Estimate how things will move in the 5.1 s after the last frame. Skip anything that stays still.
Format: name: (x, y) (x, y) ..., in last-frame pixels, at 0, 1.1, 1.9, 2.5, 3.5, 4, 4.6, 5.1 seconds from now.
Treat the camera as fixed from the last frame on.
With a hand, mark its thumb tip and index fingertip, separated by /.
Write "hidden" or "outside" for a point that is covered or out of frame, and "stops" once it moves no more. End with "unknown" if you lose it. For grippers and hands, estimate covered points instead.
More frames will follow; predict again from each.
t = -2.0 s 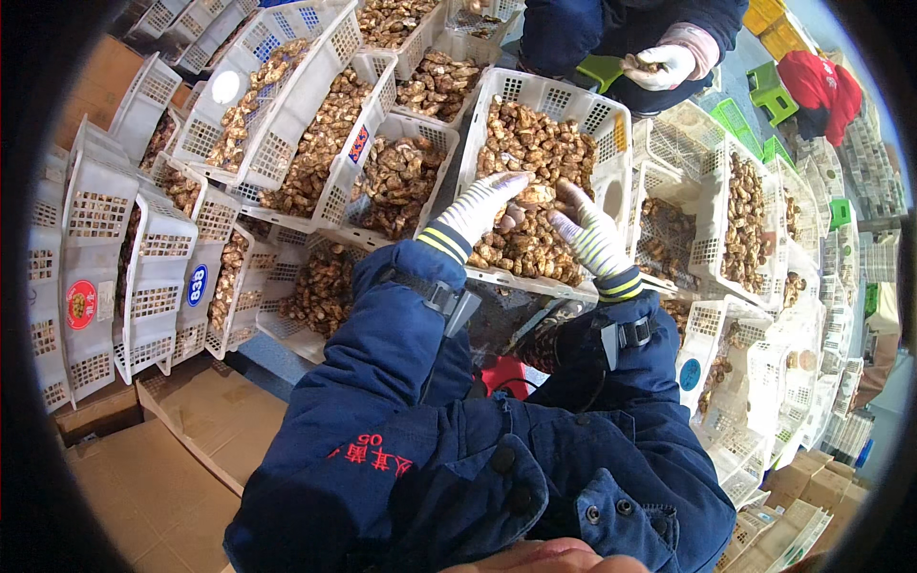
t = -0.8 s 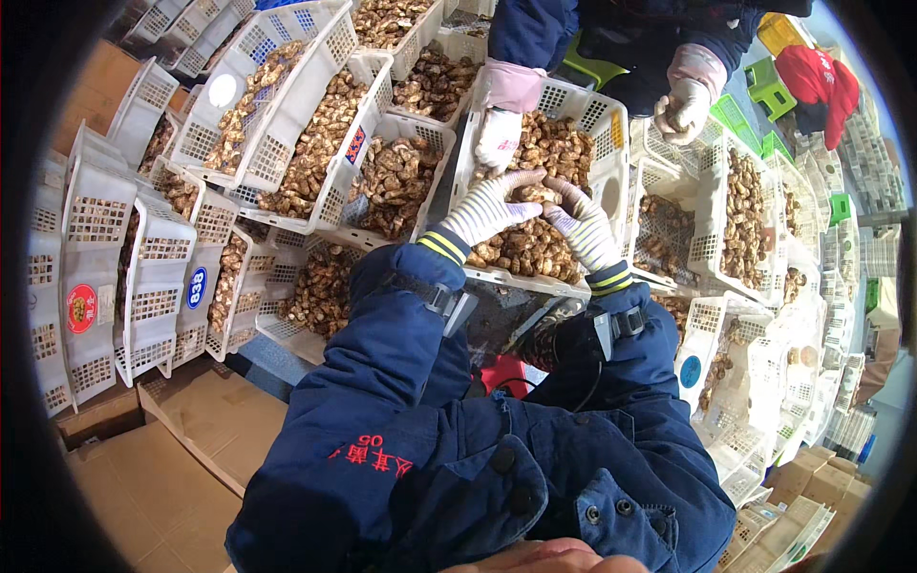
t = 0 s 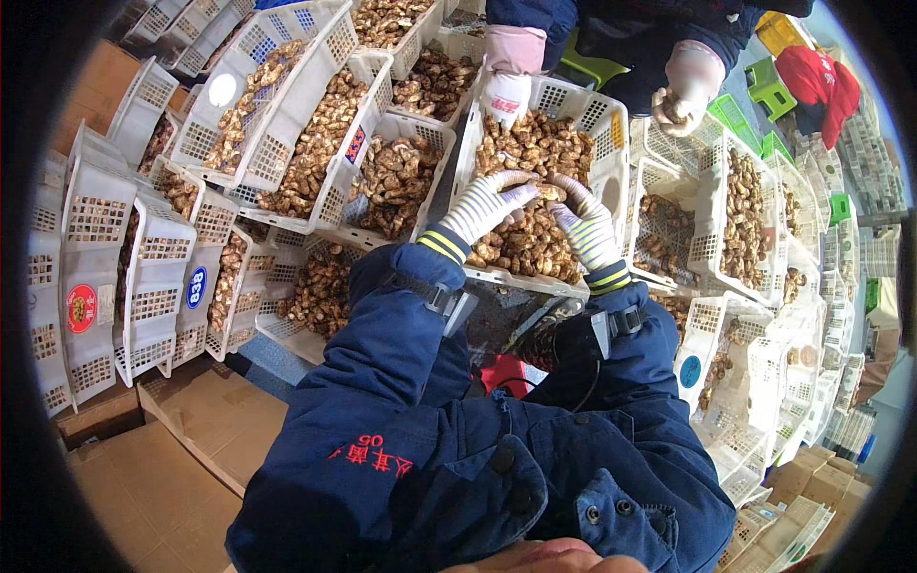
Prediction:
brown and cream mushroom: (547, 192) (546, 192) (542, 193) (542, 197) (544, 195) (543, 193) (606, 213) hidden
left hand: (535, 187)/(536, 181) (528, 178)/(537, 169) (540, 196)/(544, 171) (535, 182)/(541, 171) (530, 174)/(524, 183) (504, 159)/(509, 159) (506, 174)/(512, 170) (505, 173)/(509, 167)
right hand: (553, 204)/(554, 178) (568, 181)/(540, 204) (566, 183)/(534, 213) (561, 184)/(528, 214) (566, 183)/(536, 212) (561, 182)/(536, 200) (614, 226)/(611, 212) (640, 199)/(631, 196)

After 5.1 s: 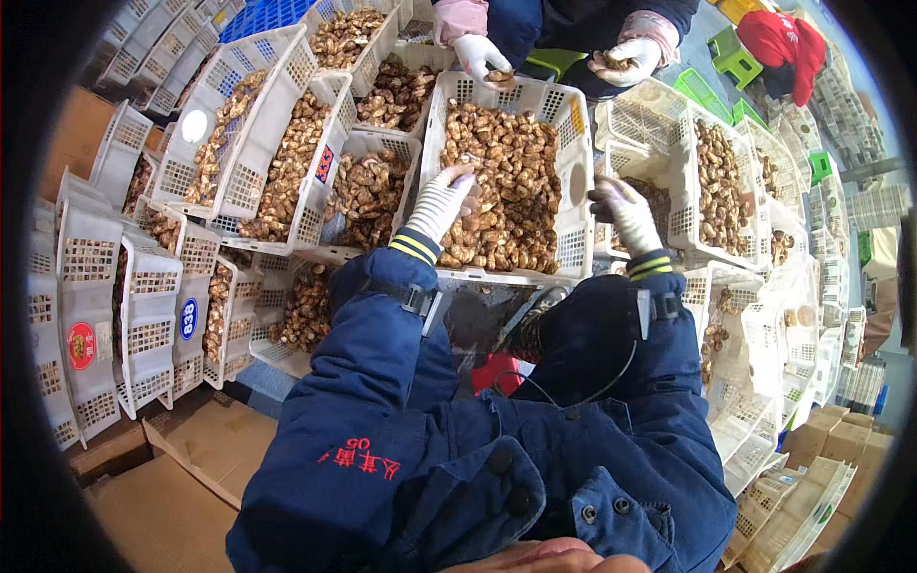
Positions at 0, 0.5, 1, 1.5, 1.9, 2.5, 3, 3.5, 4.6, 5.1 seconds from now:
stubby brown mushroom: hidden hidden (529, 188) (520, 189) (529, 182) (500, 182) (497, 186) (498, 184) (592, 201) hidden
left hand: (469, 173)/(472, 167) (472, 173)/(477, 168) (476, 173)/(481, 168) (488, 179)/(493, 168) (484, 175)/(490, 162) (479, 173)/(486, 160) (488, 180)/(484, 153) (484, 176)/(489, 163) (458, 168)/(465, 160) (465, 168)/(471, 162)
right hand: (605, 181)/(597, 179) (528, 227)/(536, 215) (533, 176)/(524, 171) (539, 176)/(524, 176) (529, 177)/(519, 170) (521, 183)/(512, 175) (498, 190)/(499, 168) (502, 189)/(501, 170) (636, 187)/(591, 168) (647, 171)/(632, 165)

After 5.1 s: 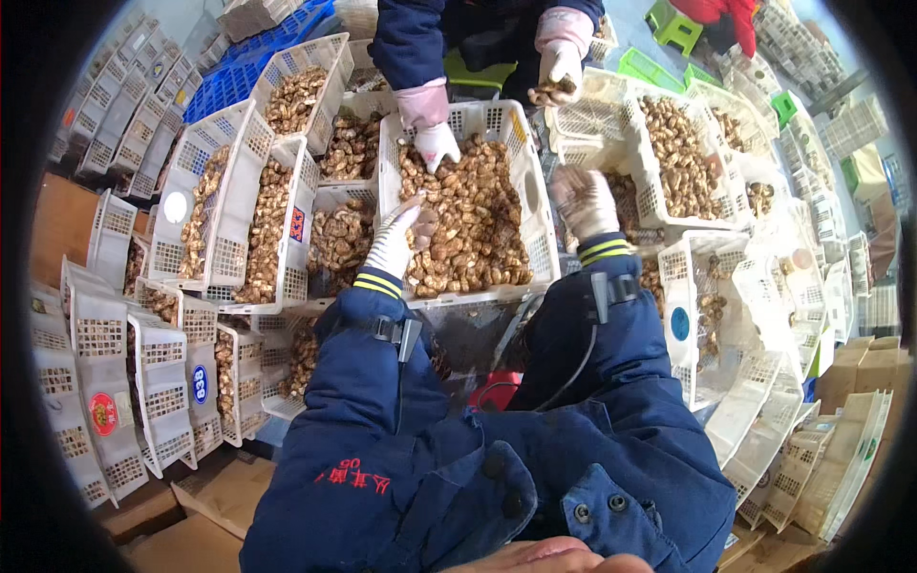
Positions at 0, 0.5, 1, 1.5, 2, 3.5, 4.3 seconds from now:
brown mushroom: hidden hidden hidden (473, 219) (431, 207) (458, 216) hidden
left hand: (414, 204)/(420, 197) (405, 198)/(418, 196) (403, 202)/(412, 196) (402, 210)/(411, 205) (433, 208)/(433, 201) (414, 197)/(416, 194) (406, 200)/(409, 199)
right hand: (587, 160)/(574, 158) (515, 194)/(513, 190) (497, 244)/(501, 230) (470, 229)/(471, 222) (457, 207)/(454, 207) (460, 204)/(453, 208) (455, 251)/(458, 237)

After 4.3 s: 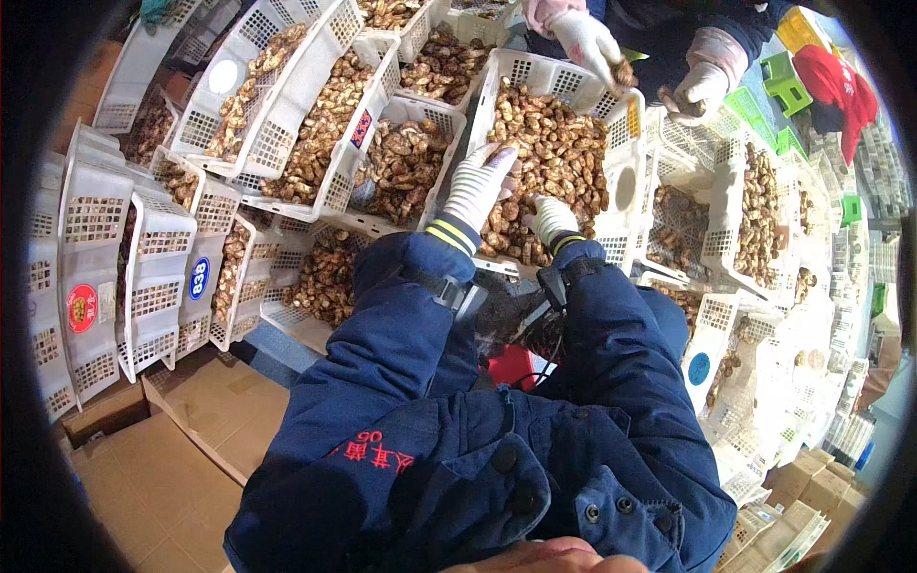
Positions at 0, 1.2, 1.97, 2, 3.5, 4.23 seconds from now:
brown mushroom: hidden (535, 158) (722, 200) (738, 199) hidden hidden
left hand: (515, 149)/(513, 147) (518, 148)/(534, 145) (517, 154)/(528, 159) (516, 156)/(528, 161) (509, 165)/(518, 166) (520, 160)/(528, 171)
right hand: (525, 213)/(532, 199) (556, 171)/(554, 159) (740, 184)/(722, 177) (767, 190)/(749, 179) (458, 335)/(457, 303) (477, 323)/(471, 295)

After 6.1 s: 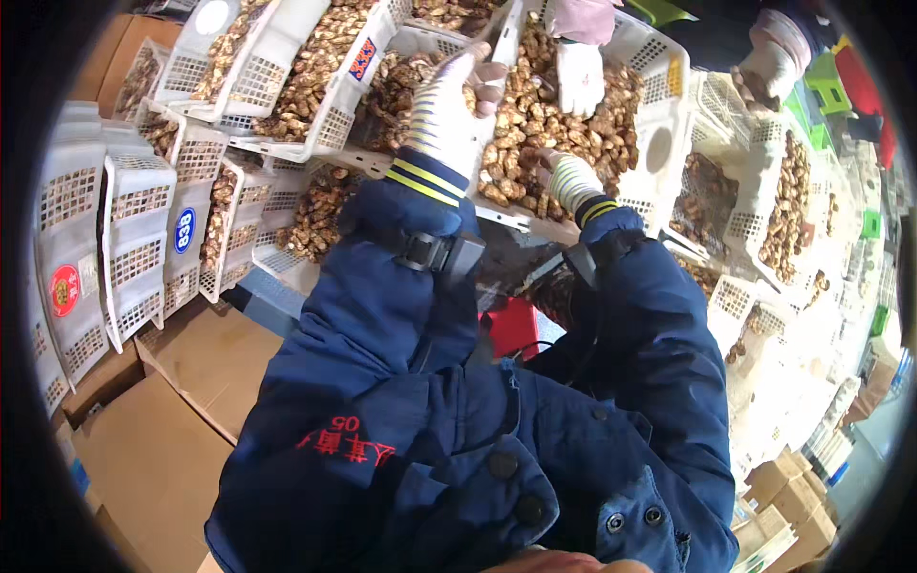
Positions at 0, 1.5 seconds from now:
small brown mushroom: (539, 158) (712, 267)
left hand: (466, 55)/(485, 47) (552, 88)/(558, 88)
right hand: (541, 166)/(539, 148) (707, 249)/(723, 240)

